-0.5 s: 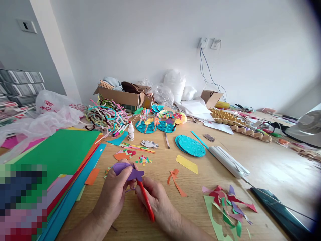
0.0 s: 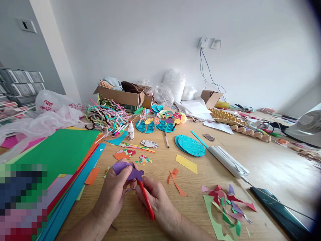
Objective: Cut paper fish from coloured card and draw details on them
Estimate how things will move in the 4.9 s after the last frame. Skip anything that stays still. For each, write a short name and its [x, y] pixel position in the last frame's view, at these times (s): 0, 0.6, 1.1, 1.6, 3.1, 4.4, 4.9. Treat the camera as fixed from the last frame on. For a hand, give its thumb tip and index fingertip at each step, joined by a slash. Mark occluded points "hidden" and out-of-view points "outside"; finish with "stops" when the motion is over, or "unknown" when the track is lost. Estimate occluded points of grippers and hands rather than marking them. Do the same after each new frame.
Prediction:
purple card fish: [128, 172] [129, 168] [137, 174] [136, 172] [127, 166] stops
red-handled scissors: [144, 195] [153, 180] [156, 176] [152, 179] [145, 190] stops
left hand: [136, 167]/[132, 168] [137, 165]/[136, 168] [145, 174]/[142, 180] [142, 171]/[139, 176] [134, 163]/[133, 167] stops
right hand: [134, 183]/[141, 196] [144, 173]/[147, 185] [143, 186]/[149, 177] [139, 183]/[145, 181] [134, 186]/[142, 198] [137, 187]/[144, 198] [138, 187]/[145, 197]

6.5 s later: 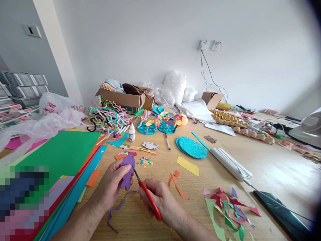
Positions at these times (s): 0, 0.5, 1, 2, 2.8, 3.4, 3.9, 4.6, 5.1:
purple card fish: [128, 169] [131, 173] [133, 175] [133, 175] [133, 176] [133, 176] [133, 175] [133, 178] [132, 179]
left hand: [134, 165]/[133, 166] [136, 166]/[135, 164] [138, 168]/[133, 173] [137, 169]/[132, 173] [137, 168]/[133, 174] [137, 169]/[132, 174] [137, 166]/[133, 170] [137, 169]/[132, 174] [136, 168]/[129, 175]
right hand: [138, 190]/[147, 201] [135, 186]/[141, 202] [138, 184]/[137, 200] [138, 184]/[139, 201] [137, 186]/[140, 201] [139, 184]/[141, 202] [139, 184]/[140, 202] [138, 184]/[141, 200] [137, 184]/[143, 203]

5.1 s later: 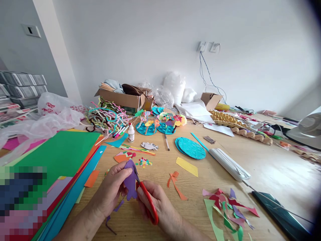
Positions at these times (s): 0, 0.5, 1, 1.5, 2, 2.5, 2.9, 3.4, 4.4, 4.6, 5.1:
purple card fish: [130, 179] [130, 181] [129, 182] [129, 182] [129, 184] [128, 186] [127, 186] [125, 188] [117, 191] stops
left hand: [135, 169]/[128, 176] [135, 168]/[128, 175] [134, 169]/[129, 175] [133, 167]/[129, 173] [134, 169]/[131, 175] [134, 167]/[130, 173] [136, 169]/[130, 177] [134, 170]/[131, 175] [131, 173]/[122, 181] stops
right hand: [136, 185]/[142, 203] [134, 186]/[139, 203] [135, 185]/[140, 202] [136, 186]/[140, 203] [134, 187]/[140, 201] [136, 185]/[141, 204] [134, 187]/[140, 202] [135, 185]/[144, 202] [137, 194]/[148, 204] [136, 193]/[146, 205] [136, 190]/[146, 205]

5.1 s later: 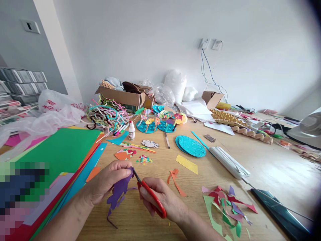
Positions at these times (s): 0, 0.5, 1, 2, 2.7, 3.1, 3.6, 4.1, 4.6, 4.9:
purple card fish: [119, 187] [116, 190] [109, 194] [113, 175] [132, 179] [138, 182] stops
red-handled scissors: [149, 192] [149, 194] [148, 196] [151, 209] [149, 219] [146, 222] [147, 216] [148, 218] [148, 221] [147, 223]
thin purple offcut strip: [120, 202] [120, 202] [120, 202] [120, 202] [120, 202] [120, 202] [118, 209] [128, 207] [121, 181] [123, 156]
left hand: [134, 171]/[124, 179] [133, 173]/[122, 179] [130, 178]/[119, 183] [115, 170]/[120, 166] [127, 176]/[133, 169] [124, 179]/[128, 166] [106, 203]/[112, 208] [121, 210]/[131, 215] [118, 178]/[118, 185] [122, 150]/[120, 155]
right hand: [137, 186]/[147, 200] [136, 190]/[149, 202] [137, 196]/[149, 205] [150, 209]/[154, 214] [149, 221]/[155, 220] [147, 222]/[151, 217] [148, 216]/[154, 213] [147, 221]/[151, 217] [149, 225]/[156, 223] [148, 230]/[154, 223]

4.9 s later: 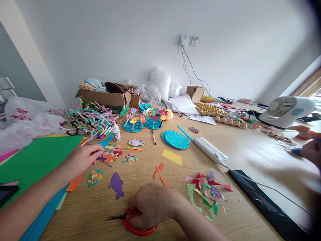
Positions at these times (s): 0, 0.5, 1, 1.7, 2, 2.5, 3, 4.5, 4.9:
red-handled scissors: [131, 220] [117, 216] [113, 218] [114, 220] [112, 218] hidden hidden hidden hidden
thin purple offcut strip: [103, 159] [133, 156] [155, 167] [168, 176] [167, 175] [171, 178] [175, 179] [176, 173] [176, 173]
orange paper scraps: [160, 173] [160, 173] [160, 173] [160, 173] [160, 173] [175, 177] [175, 175] [174, 171] [174, 171]
left hand: [104, 153]/[103, 158] [134, 149]/[134, 153] [153, 161]/[156, 166] [161, 177]/[170, 176] [152, 183]/[165, 177] [168, 176]/[174, 177] [163, 182]/[170, 191] [171, 155]/[171, 150] [173, 153]/[173, 149]
right hand: [130, 227]/[139, 219] [119, 222]/[126, 209] [118, 231]/[125, 223] [116, 229]/[123, 224] [115, 222]/[117, 214] unknown

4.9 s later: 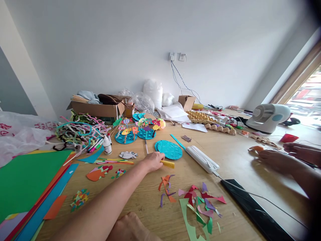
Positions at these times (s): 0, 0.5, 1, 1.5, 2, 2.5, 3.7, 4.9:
red-handled scissors: hidden [106, 220] [139, 172] [142, 169] [137, 175] [134, 181] [135, 178] [122, 201]
yellow card with fish outline: [166, 163] [126, 141] [116, 180] [121, 180] [115, 181] [107, 182] [109, 186] [87, 172]
left hand: [165, 165]/[165, 160] [125, 147]/[122, 145] [116, 185]/[114, 182] [114, 180]/[116, 180] [107, 177]/[107, 184] [115, 183]/[115, 185] [117, 187]/[118, 188] [104, 178]/[107, 180]
right hand: [98, 233]/outside [110, 220]/[114, 223] [126, 175]/[133, 172] [128, 173]/[136, 170] [125, 180]/[133, 176] [120, 184]/[128, 181] [124, 184]/[129, 179] [114, 201]/[121, 210]

